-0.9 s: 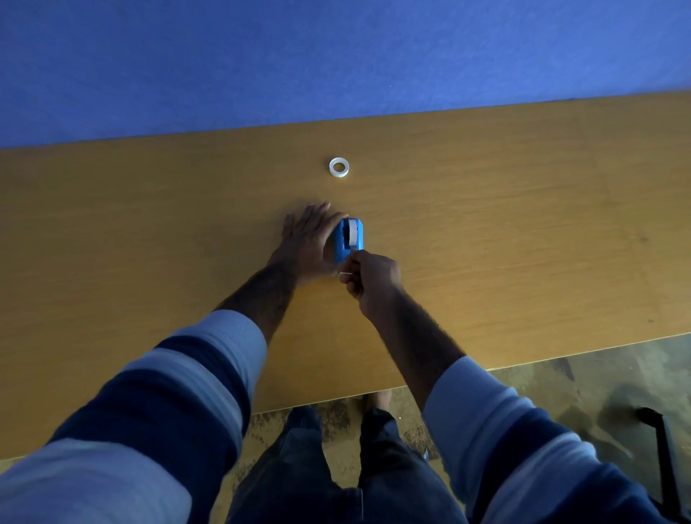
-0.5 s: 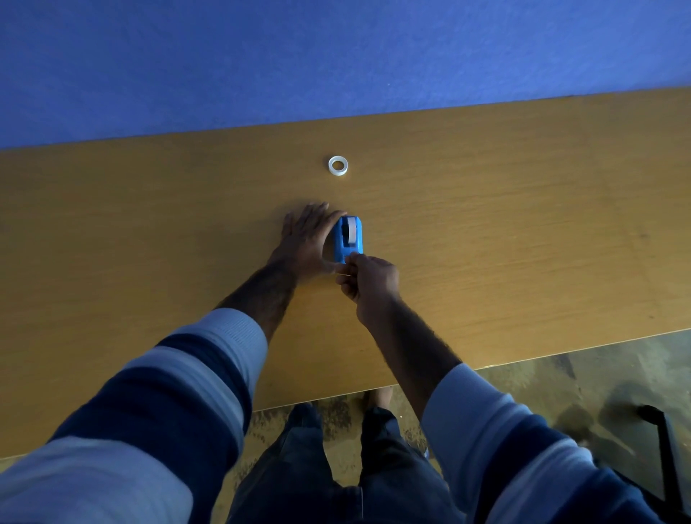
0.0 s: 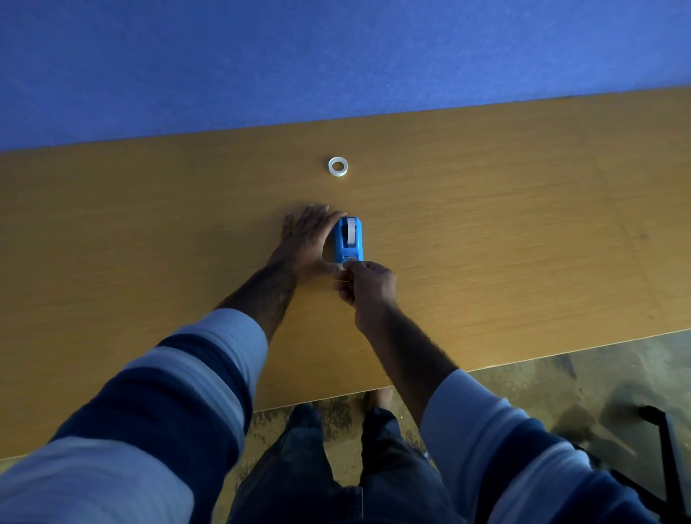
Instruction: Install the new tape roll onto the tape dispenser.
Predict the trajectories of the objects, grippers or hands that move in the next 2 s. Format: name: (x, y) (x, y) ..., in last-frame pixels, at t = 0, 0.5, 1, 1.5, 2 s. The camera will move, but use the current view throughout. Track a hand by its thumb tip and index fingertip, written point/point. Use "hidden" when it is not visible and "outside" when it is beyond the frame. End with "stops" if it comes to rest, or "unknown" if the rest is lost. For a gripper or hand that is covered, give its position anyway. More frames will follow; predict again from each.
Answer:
right hand: (351, 264)/(345, 266) (352, 266)/(347, 269) (353, 266)/(347, 271) (356, 263)/(348, 269) (357, 272)/(359, 273)

